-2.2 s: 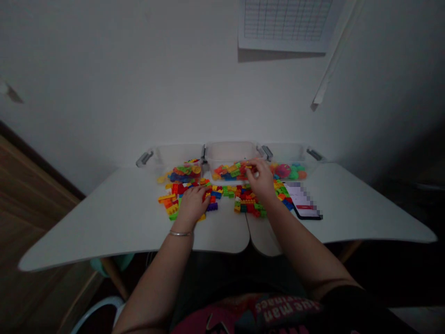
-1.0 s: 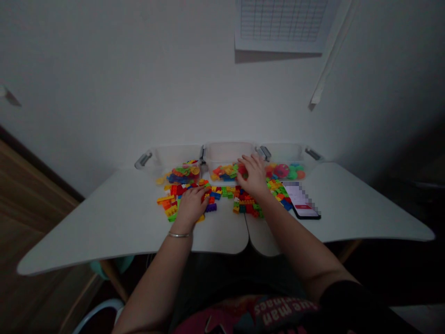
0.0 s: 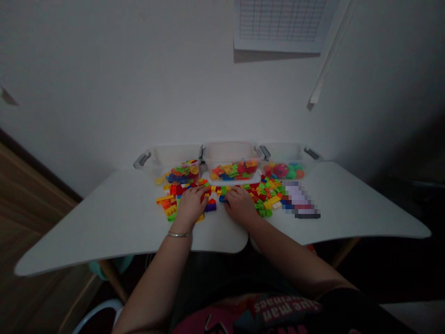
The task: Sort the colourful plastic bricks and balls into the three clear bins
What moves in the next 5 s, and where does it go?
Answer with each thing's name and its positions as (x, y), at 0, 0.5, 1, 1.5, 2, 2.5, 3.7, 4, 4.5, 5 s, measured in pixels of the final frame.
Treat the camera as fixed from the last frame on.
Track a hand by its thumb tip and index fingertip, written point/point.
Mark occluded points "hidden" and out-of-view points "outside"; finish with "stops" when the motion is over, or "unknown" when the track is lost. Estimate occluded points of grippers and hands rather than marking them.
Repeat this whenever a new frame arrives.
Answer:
blue plastic brick: (222, 199) (223, 200) (234, 172) (242, 155) (236, 168) stops
right hand: (226, 203)/(225, 202) (226, 202)/(222, 196) (236, 177)/(234, 169) (245, 160)/(241, 153) (239, 165)/(238, 156) (226, 190)/(221, 182) (221, 202)/(213, 195) (221, 202)/(214, 197) (220, 203)/(214, 200) (225, 197)/(223, 194)

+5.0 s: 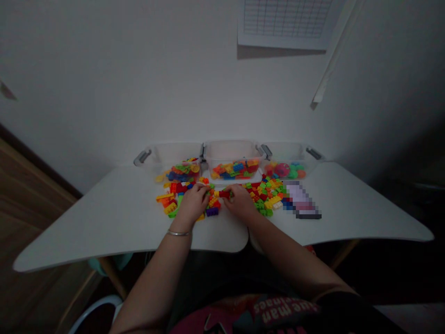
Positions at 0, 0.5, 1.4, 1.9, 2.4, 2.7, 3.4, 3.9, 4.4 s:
red plastic brick: (225, 194) (248, 153) (246, 165) (246, 165) (246, 165) (246, 165) (246, 165) hidden hidden
yellow-orange plastic brick: hidden hidden hidden hidden hidden (224, 200) (253, 154) (245, 157) hidden
right hand: (225, 196)/(224, 193) (248, 156)/(247, 151) (243, 166)/(241, 156) (222, 201)/(216, 196) (222, 202)/(216, 197) (224, 201)/(218, 199) (253, 158)/(247, 152) (244, 159)/(241, 155) (237, 163)/(233, 159)

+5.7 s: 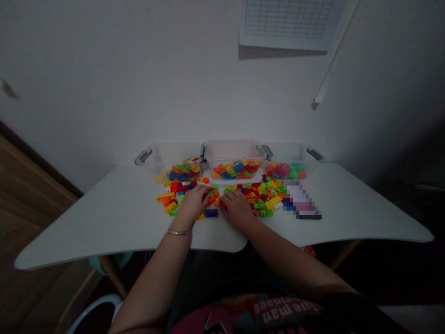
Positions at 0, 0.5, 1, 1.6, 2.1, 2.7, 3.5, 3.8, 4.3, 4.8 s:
orange plastic brick: (223, 206) (225, 201) (249, 166) (248, 159) hidden hidden hidden hidden hidden hidden
yellow plastic brick: hidden hidden (218, 200) (218, 200) (218, 200) (218, 200) (224, 196) (231, 182) (251, 153) (248, 163)
right hand: (222, 205)/(220, 203) (224, 202)/(220, 198) (247, 169)/(246, 164) (247, 159)/(244, 157) (241, 166)/(238, 158) (216, 206)/(217, 198) (223, 199)/(222, 194) (229, 186)/(232, 179) (250, 154)/(251, 151) (244, 163)/(244, 157)

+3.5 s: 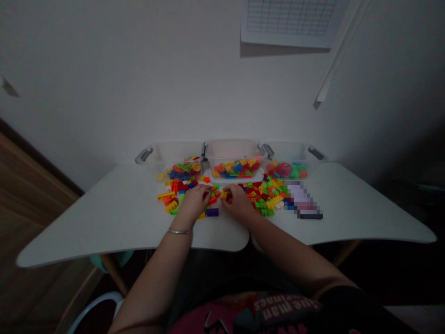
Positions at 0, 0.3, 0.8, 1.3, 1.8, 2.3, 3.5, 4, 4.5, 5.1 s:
yellow plastic brick: (225, 195) (232, 181) (253, 152) (249, 161) hidden hidden hidden hidden hidden hidden
red plastic brick: hidden hidden hidden hidden hidden hidden (239, 185) (261, 150) (253, 160) (256, 163)
right hand: (224, 198)/(223, 193) (230, 185)/(234, 178) (252, 153)/(253, 150) (246, 162)/(246, 156) (243, 166)/(243, 155) (226, 201)/(229, 195) (238, 185)/(232, 182) (260, 151)/(257, 148) (251, 157)/(249, 155) (237, 196)/(235, 189)

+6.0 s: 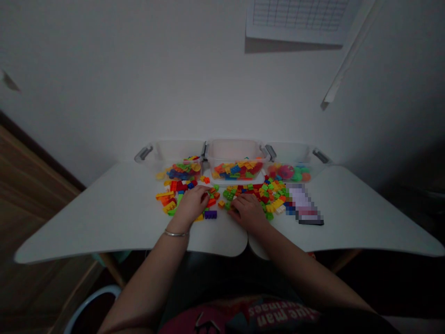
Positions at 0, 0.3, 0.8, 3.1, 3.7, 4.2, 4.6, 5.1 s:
small yellow-orange brick: (232, 208) (234, 208) (240, 198) hidden hidden hidden hidden hidden
bunch of colourful bricks: (171, 199) (171, 199) (171, 199) (192, 201) (194, 201) (201, 201) stops
left hand: (208, 195)/(211, 190) (208, 195)/(211, 190) (208, 195)/(211, 190) (184, 188)/(183, 183) (186, 182)/(188, 179) (202, 199)/(203, 192) (196, 193)/(194, 185) (192, 193)/(196, 185)
right hand: (229, 210)/(231, 209) (234, 209)/(231, 208) (240, 200)/(236, 195) (210, 215)/(207, 208) (206, 220)/(201, 210) (214, 211)/(206, 203) (205, 220)/(200, 213) (207, 212)/(205, 201)

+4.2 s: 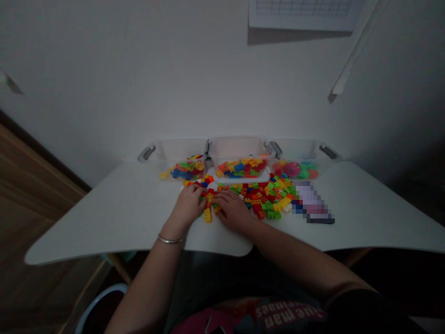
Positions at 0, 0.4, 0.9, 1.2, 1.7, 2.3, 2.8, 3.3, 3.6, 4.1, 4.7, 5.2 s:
small green plastic piece: hidden hidden hidden hidden hidden hidden hidden (211, 187) (216, 188) (217, 193) (182, 154) hidden
left hand: (206, 199)/(207, 192) (200, 193)/(198, 184) (196, 193)/(200, 185) (196, 193)/(200, 185) (196, 193)/(199, 186) (197, 193)/(200, 187) (196, 193)/(200, 187) (199, 190)/(200, 186) (201, 190)/(203, 182) (215, 195)/(217, 193) (182, 154)/(181, 154) (185, 161)/(186, 155)
right hand: (219, 211)/(210, 204) (211, 220)/(205, 214) (212, 213)/(210, 201) (206, 196)/(208, 193) (203, 194)/(208, 189) (203, 195)/(209, 190) (207, 194)/(211, 188) (207, 188)/(209, 186) (215, 190)/(215, 186) (222, 196)/(219, 196) (225, 199)/(223, 200) (224, 200)/(222, 200)

